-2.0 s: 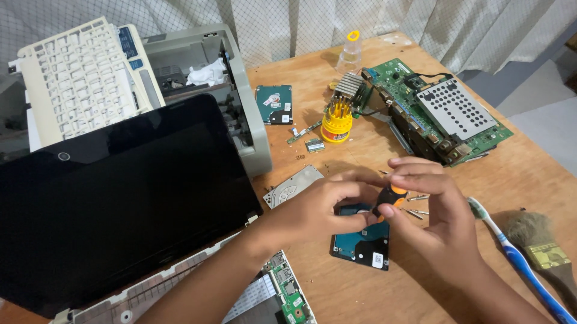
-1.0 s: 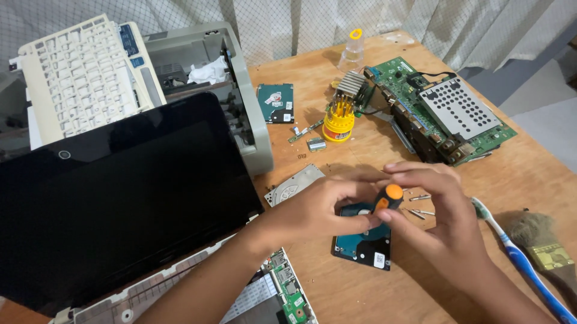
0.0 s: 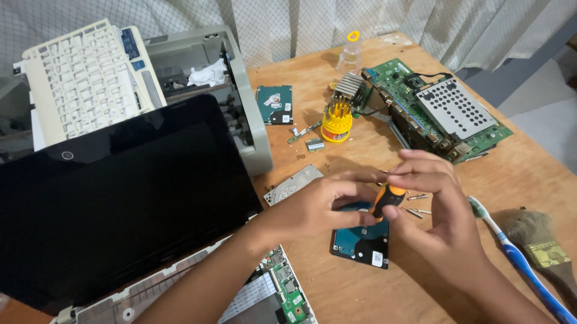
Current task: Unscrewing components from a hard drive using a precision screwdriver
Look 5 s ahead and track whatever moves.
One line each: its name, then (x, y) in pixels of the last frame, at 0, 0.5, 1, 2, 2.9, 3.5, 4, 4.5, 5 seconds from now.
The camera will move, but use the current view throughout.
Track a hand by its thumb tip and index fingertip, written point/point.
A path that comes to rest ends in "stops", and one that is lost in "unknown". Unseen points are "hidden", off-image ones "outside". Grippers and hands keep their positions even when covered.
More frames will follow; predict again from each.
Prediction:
orange and black precision screwdriver: (388, 200) (388, 200) (387, 199) (386, 202) (384, 200) (384, 202) (376, 202) (386, 199) (377, 205)
left hand: (376, 221)/(389, 205) (378, 220)/(389, 206) (378, 219)/(396, 205) (378, 221)/(390, 212) (377, 221)/(394, 206) (382, 221)/(384, 214) (376, 224)/(367, 205) (378, 218)/(388, 208) (375, 225)/(392, 188)
right hand: (388, 207)/(394, 183) (378, 211)/(394, 185) (385, 208)/(401, 182) (380, 209)/(383, 184) (384, 207)/(393, 185) (380, 207)/(388, 184) (366, 222)/(381, 192) (384, 205)/(388, 182) (365, 222)/(388, 193)

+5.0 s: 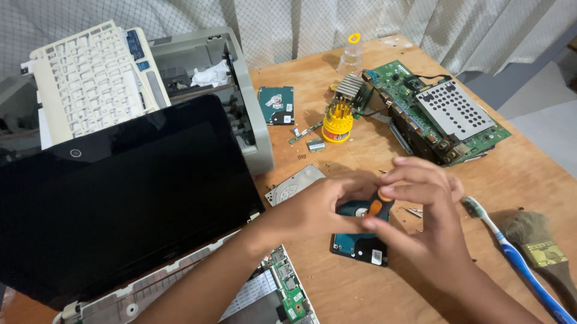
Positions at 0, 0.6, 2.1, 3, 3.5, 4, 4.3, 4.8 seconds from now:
orange and black precision screwdriver: (379, 204) (389, 203) (383, 205) (381, 202) (385, 208) (402, 188) (404, 188) (448, 167)
black hard drive with teal circuit board: (361, 233) (361, 233) (359, 233) (359, 233) (359, 232) (363, 233) (366, 234) (374, 235)
left hand: (376, 224)/(393, 188) (380, 221)/(382, 209) (381, 224)/(393, 188) (373, 219)/(391, 187) (375, 223)/(381, 199) (360, 216)/(381, 189) (362, 221)/(380, 189) (372, 221)/(385, 197)
right hand: (366, 221)/(389, 193) (377, 213)/(394, 188) (373, 216)/(389, 176) (373, 210)/(388, 186) (369, 217)/(385, 193) (395, 199)/(412, 160) (396, 198)/(414, 160) (443, 175)/(478, 137)

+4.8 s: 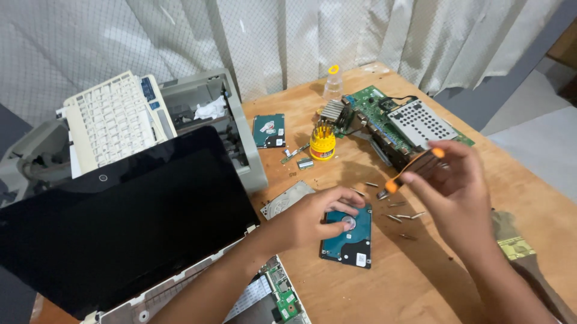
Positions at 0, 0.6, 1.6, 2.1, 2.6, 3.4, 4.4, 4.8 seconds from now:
orange and black precision screwdriver: (408, 174) (485, 150) (487, 152) (479, 153) (479, 153) (454, 159) (393, 202) (395, 206)
black hard drive with teal circuit board: (347, 234) (372, 253) (372, 253) (372, 253) (372, 253) (363, 246) (342, 208) (342, 210)
left hand: (351, 225)/(361, 204) (372, 203)/(374, 203) (381, 223)/(377, 225) (351, 231)/(363, 233) (356, 229)/(369, 219) (362, 234)/(370, 224) (358, 244)/(360, 227) (358, 244)/(361, 230)
right hand: (405, 180)/(430, 147) (485, 147)/(525, 132) (482, 149)/(525, 132) (475, 150)/(517, 133) (475, 149)/(516, 133) (443, 162)/(471, 141) (383, 217)/(388, 192) (382, 223)/(394, 195)

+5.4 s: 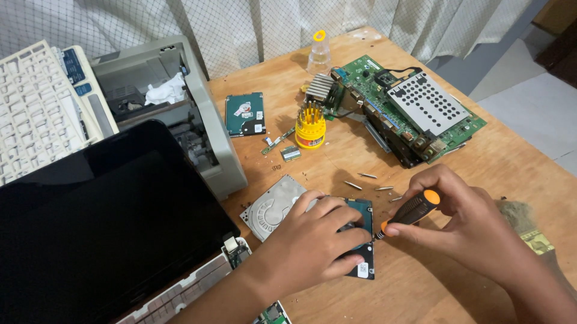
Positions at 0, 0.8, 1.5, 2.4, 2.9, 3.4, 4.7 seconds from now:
orange and black precision screwdriver: (408, 213) (400, 220) (393, 211) (397, 210) (396, 210) (395, 211) (403, 207)
black hard drive with teal circuit board: (351, 238) (355, 244) (360, 259) (358, 256) (355, 253) (355, 252) (350, 251)
left hand: (360, 255)/(364, 239) (363, 257)/(367, 241) (364, 243)/(361, 237) (369, 241)/(363, 233) (366, 244)/(362, 230) (363, 242)/(359, 237) (353, 244)/(357, 243)
right hand: (391, 234)/(411, 199) (387, 243)/(403, 206) (376, 234)/(399, 199) (381, 235)/(397, 195) (380, 234)/(398, 195) (380, 237)/(399, 199) (379, 214)/(417, 203)

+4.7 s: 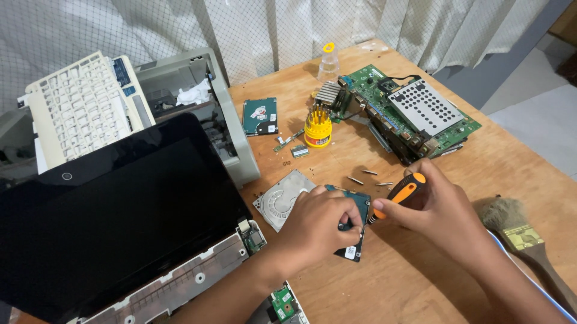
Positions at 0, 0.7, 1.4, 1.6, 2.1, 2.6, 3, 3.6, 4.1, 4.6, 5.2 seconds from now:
orange and black precision screwdriver: (397, 197) (396, 197) (403, 189) (403, 189) (414, 181) (422, 178) (424, 177) (426, 175) (431, 171) (406, 193) (396, 195)
black hard drive with teal circuit board: (343, 223) (341, 222) (341, 221) (342, 221) (346, 223) (355, 235) (355, 235) (355, 235) (355, 235) (349, 216) (333, 212)
left hand: (353, 231)/(357, 230) (355, 230)/(356, 229) (359, 225)/(358, 225) (357, 227)/(357, 226) (352, 227)/(352, 230) (350, 226)/(356, 234) (359, 237)/(367, 230) (352, 219)/(363, 218) (355, 213)/(348, 224) (360, 248)/(363, 216) (356, 246)/(350, 220)
right hand: (375, 203)/(410, 194) (374, 204)/(412, 196) (384, 196)/(412, 181) (383, 196)/(413, 183) (395, 186)/(421, 174) (401, 181)/(429, 167) (404, 179)/(432, 168) (405, 177)/(434, 166) (408, 174)/(437, 161) (388, 203)/(406, 176) (380, 206)/(397, 179)

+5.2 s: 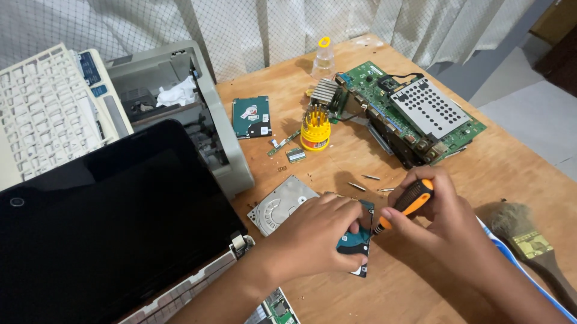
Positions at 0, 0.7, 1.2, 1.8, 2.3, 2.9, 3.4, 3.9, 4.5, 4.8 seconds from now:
left hand: (362, 260)/(355, 232) (361, 261)/(360, 233) (362, 261)/(359, 232) (359, 259)/(362, 245) (358, 258)/(360, 249) (356, 257)/(360, 248) stops
right hand: (387, 216)/(405, 186) (388, 196)/(402, 181) (389, 199)/(400, 180) (390, 199)/(401, 181) (393, 203)/(404, 178) (387, 210)/(401, 183) (387, 212)/(400, 184) (385, 214)/(403, 187) stops

